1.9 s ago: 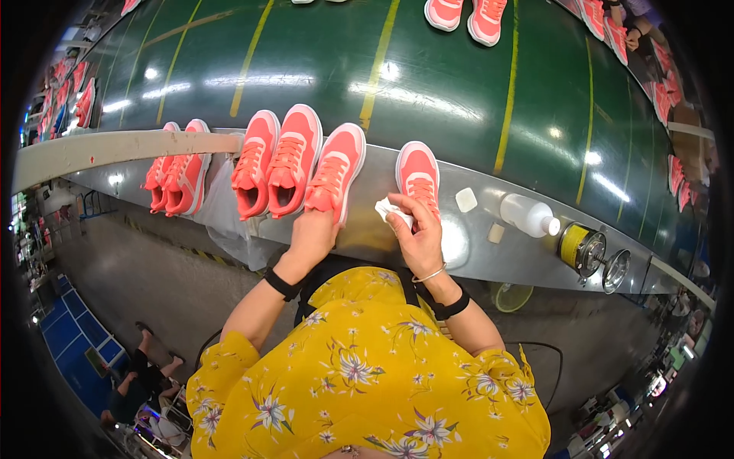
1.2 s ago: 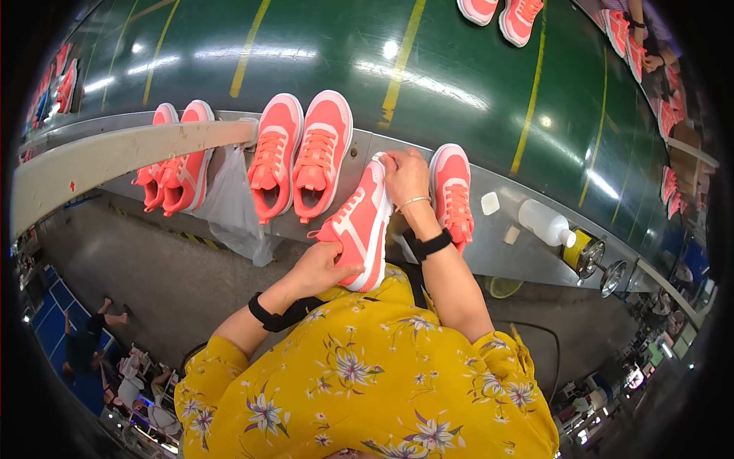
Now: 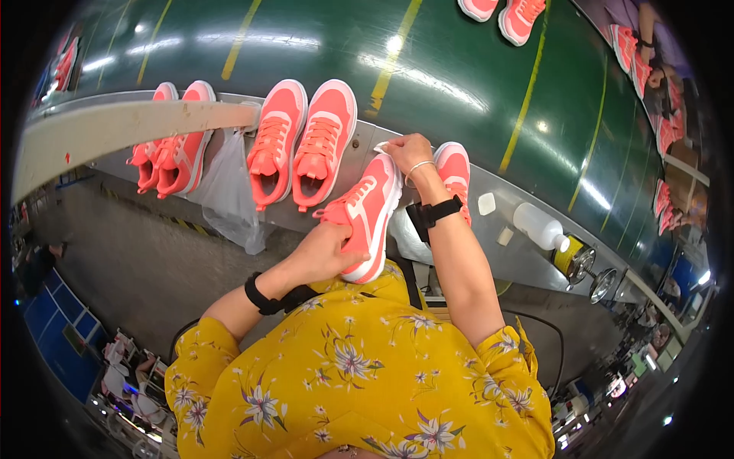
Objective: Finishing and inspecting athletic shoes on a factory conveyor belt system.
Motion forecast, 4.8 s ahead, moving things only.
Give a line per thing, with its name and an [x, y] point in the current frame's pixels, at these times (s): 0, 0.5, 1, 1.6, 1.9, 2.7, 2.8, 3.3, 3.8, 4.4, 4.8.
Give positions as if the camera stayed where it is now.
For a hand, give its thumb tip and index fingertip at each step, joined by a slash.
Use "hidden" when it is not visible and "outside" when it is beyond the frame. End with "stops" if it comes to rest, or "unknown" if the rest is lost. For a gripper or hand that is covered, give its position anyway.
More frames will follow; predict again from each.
coral pink sneaker: [367, 216] [373, 195] [379, 209] [383, 210] [385, 212] [360, 186] [360, 187] [410, 219] [393, 195] [382, 208] [384, 206]
white wiping cloth: [382, 147] [403, 143] [379, 168] [363, 206] [393, 205] [480, 206] [526, 221] [553, 232] [545, 235] [541, 250] [541, 248]
left hand: [366, 258]/[339, 252] [370, 250]/[372, 243] [382, 252]/[384, 240] [387, 256]/[389, 241] [389, 255]/[390, 243] [333, 252]/[339, 242] [318, 247]/[330, 233] [389, 262]/[388, 246] [398, 137]/[387, 146] [383, 150]/[378, 159] [386, 153]/[378, 160]
right hand: [384, 145]/[387, 145] [407, 141]/[409, 136] [392, 171]/[382, 165] [380, 210]/[366, 206] [376, 215]/[364, 210] [485, 205]/[485, 197] [529, 226]/[535, 220] [554, 237]/[560, 233] [534, 227]/[553, 232] [559, 244]/[555, 237] [558, 241]/[552, 233]

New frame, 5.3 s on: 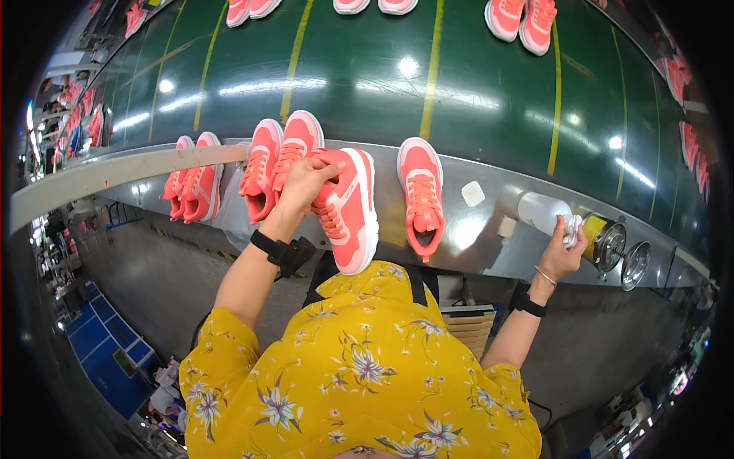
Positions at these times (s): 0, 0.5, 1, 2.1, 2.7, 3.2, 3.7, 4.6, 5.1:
white wiping cloth: [570, 231] [533, 245] [363, 179] [363, 174] [365, 197] [366, 175] [366, 198] [366, 181] [365, 199]
left hand: [341, 165]/[342, 172] [342, 178]/[342, 177] [346, 184]/[346, 184] [349, 194]/[345, 194] stops
right hand: [561, 218]/[577, 223] [548, 231]/[553, 227] [364, 186]/[365, 177] [366, 180]/[365, 170] [370, 200]/[370, 188] [370, 184]/[370, 171] [370, 200]/[370, 188] [369, 189]/[370, 176] [369, 199]/[369, 187]

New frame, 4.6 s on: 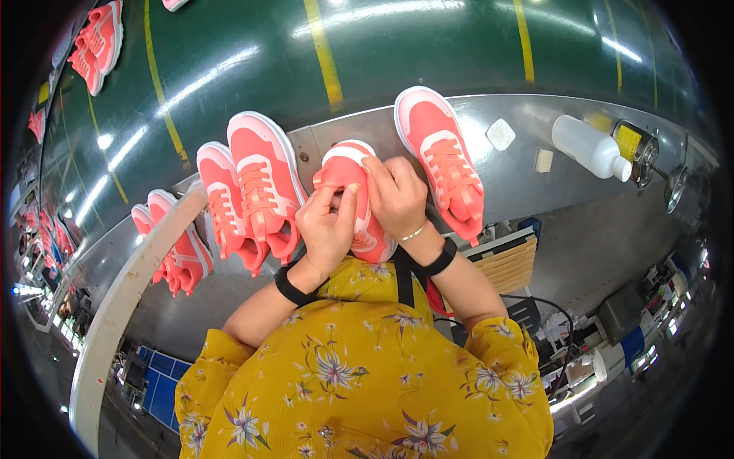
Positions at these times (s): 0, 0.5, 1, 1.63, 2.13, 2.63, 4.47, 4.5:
white wiping cloth: [365, 165] [372, 187] [363, 163] [380, 204] [507, 176] [495, 162] stops
small beige eraser block: [544, 161] [544, 161] [544, 161] [544, 161] [544, 161] [549, 159] [374, 174] [376, 182]
left hand: [355, 190]/[347, 190] [351, 189]/[344, 187] [352, 188]/[346, 187] [348, 184]/[345, 185] [341, 182]/[340, 184] [338, 181]/[338, 179] [350, 192]/[341, 191] [350, 193]/[341, 191]
right hand: [372, 174]/[368, 160] [377, 185]/[372, 173] [371, 173]/[367, 159] [388, 210]/[385, 200] [519, 175]/[526, 170] [540, 161]/[551, 156] [369, 178]/[378, 170] [373, 186]/[381, 180]

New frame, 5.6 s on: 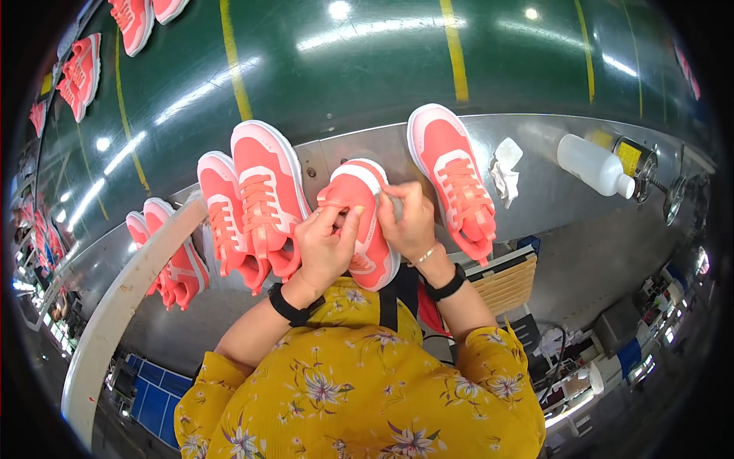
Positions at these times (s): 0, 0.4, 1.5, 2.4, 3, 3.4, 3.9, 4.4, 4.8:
small beige eraser block: [382, 190] [382, 189] [385, 190] [391, 179] [385, 180] [378, 160] [390, 193] [439, 267] [524, 207]
left hand: [359, 210]/[350, 209] [360, 210]/[352, 208] [354, 207]/[345, 204] [355, 195]/[352, 190] [350, 193]/[347, 193] [356, 197]/[347, 196] [353, 194]/[345, 194] [352, 191]/[349, 188] [348, 210]/[347, 204]
right hand: [377, 196]/[388, 189] [376, 190]/[388, 181] [380, 194]/[388, 185] [390, 180]/[401, 168] [383, 175]/[397, 167] [381, 163]/[393, 155] [384, 187]/[396, 179] [440, 256]/[448, 250] [528, 204]/[530, 193]

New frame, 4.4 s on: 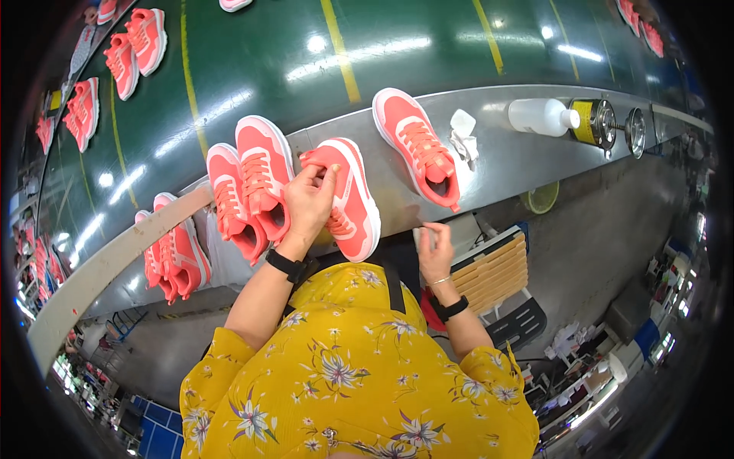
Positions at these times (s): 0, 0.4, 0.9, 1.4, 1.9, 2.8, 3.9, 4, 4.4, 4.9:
coral pink sneaker: [347, 197] [343, 193] [350, 165] [327, 86] [348, 27] [309, 54] stops
coral pink sneaker: [416, 147] [416, 147] [416, 147] [430, 107] [402, 8] [390, 13] stops
white wiping cloth: [464, 148] [464, 148] [464, 148] [464, 148] [464, 148] [464, 148] [464, 148] [474, 144] [470, 148] [463, 168]
small beige eraser block: [421, 235] [491, 175] [496, 167] hidden hidden [506, 151] stops
coral pink sneaker: hidden outside outside outside outside outside [409, 191] [410, 191] [410, 201] [418, 213]
coral pink sneaker: hidden outside outside outside outside outside [373, 153] stops
left hand: [334, 169]/[332, 169] [331, 177]/[330, 176] [340, 151]/[338, 147] [369, 109]/[363, 97] [360, 60]/[375, 47] outside [353, 179]/[368, 185] [359, 187]/[372, 192] [391, 219]/[369, 226] [413, 234]/[390, 231]
right hand: [422, 229]/[429, 223] [495, 174]/[497, 165] [471, 167]/[483, 141] [446, 129]/[441, 104] [430, 44]/[428, 36] [380, 153]/[376, 154] [487, 158]/[490, 140] [481, 158]/[485, 136] [478, 152]/[476, 144] [471, 164]/[460, 159]

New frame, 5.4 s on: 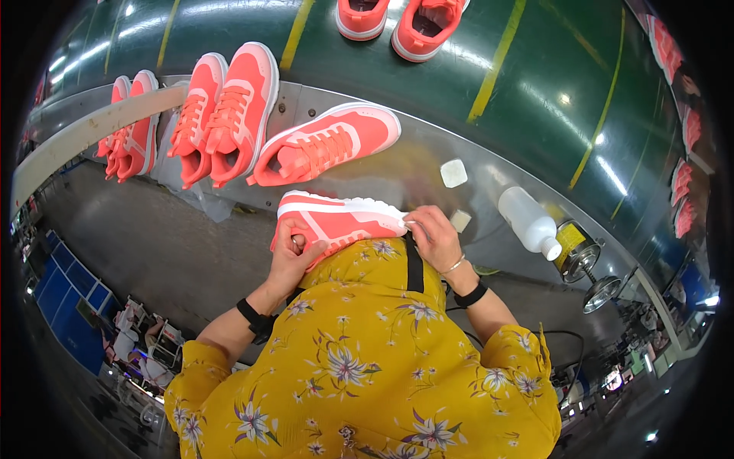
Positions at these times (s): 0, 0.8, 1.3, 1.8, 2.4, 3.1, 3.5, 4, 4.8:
white wiping cloth: [406, 220] [403, 212] [355, 203] [351, 208] [367, 212] [418, 232] [431, 214] [463, 202] [469, 218]
coral pink sneaker: [339, 223] [337, 218] [326, 222] [323, 225] [322, 227] [321, 233] [331, 200] [344, 195] [393, 145]
left hand: [324, 243]/[307, 226] [327, 241]/[310, 224] [327, 245]/[310, 228] [328, 250]/[312, 234] [330, 253]/[314, 236] [331, 249]/[314, 233] [310, 224]/[302, 209] [300, 186]/[331, 158] [246, 176]/[221, 152]
right hand: [411, 224]/[409, 219] [405, 214]/[402, 207] [372, 207]/[368, 201] [360, 208]/[356, 203] [382, 214]/[377, 209] [432, 232]/[428, 229] [440, 211]/[439, 206] [464, 203]/[467, 195] [411, 193]/[425, 171]

